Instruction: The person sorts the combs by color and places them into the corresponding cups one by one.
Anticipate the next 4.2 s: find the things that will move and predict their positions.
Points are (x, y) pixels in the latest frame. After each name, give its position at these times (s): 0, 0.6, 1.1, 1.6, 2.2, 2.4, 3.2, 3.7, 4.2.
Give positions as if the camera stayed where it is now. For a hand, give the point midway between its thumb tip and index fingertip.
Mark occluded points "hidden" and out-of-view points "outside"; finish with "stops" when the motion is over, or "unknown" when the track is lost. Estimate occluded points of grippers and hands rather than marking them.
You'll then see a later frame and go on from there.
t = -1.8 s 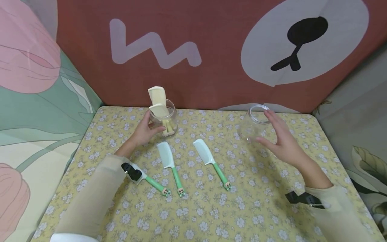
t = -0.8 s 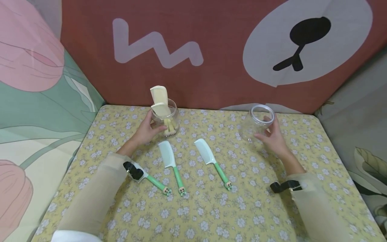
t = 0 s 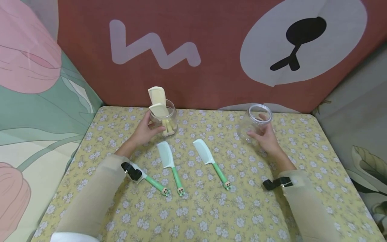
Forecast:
mint comb with green handle: (143, 175) (143, 175) (143, 175) (143, 175) (142, 176) (141, 176) (143, 171) (146, 167) (155, 155)
left hand: (162, 117) (154, 122) (137, 139) (130, 159) (130, 167) (129, 167) (127, 152) (134, 146) (149, 134)

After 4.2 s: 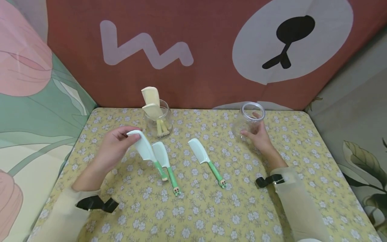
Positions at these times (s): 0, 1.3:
mint comb with green handle: (149, 155) (227, 105)
left hand: (143, 134) (236, 80)

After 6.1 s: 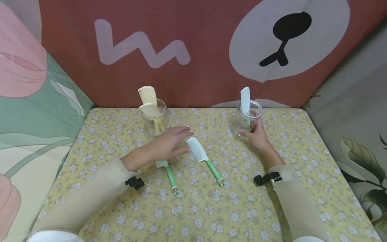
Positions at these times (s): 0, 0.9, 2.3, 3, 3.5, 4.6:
mint comb with green handle: (165, 165) (165, 165) (166, 165) (174, 159) (186, 147) (227, 104)
left hand: (194, 142) (160, 148) (157, 145) (168, 138) (181, 128) (226, 83)

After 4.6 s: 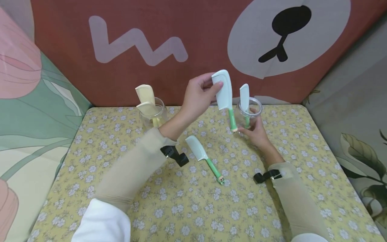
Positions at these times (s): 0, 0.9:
mint comb with green handle: (226, 101) (248, 84)
left hand: (225, 80) (249, 62)

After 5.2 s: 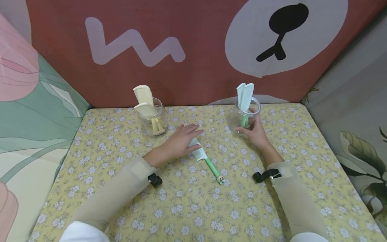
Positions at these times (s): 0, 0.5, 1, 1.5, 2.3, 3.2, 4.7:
mint comb with green handle: (203, 157) (203, 157) (203, 157) (204, 158) (207, 150) (218, 137) (249, 84)
left hand: (204, 139) (195, 140) (194, 141) (194, 140) (203, 127) (220, 115) (251, 54)

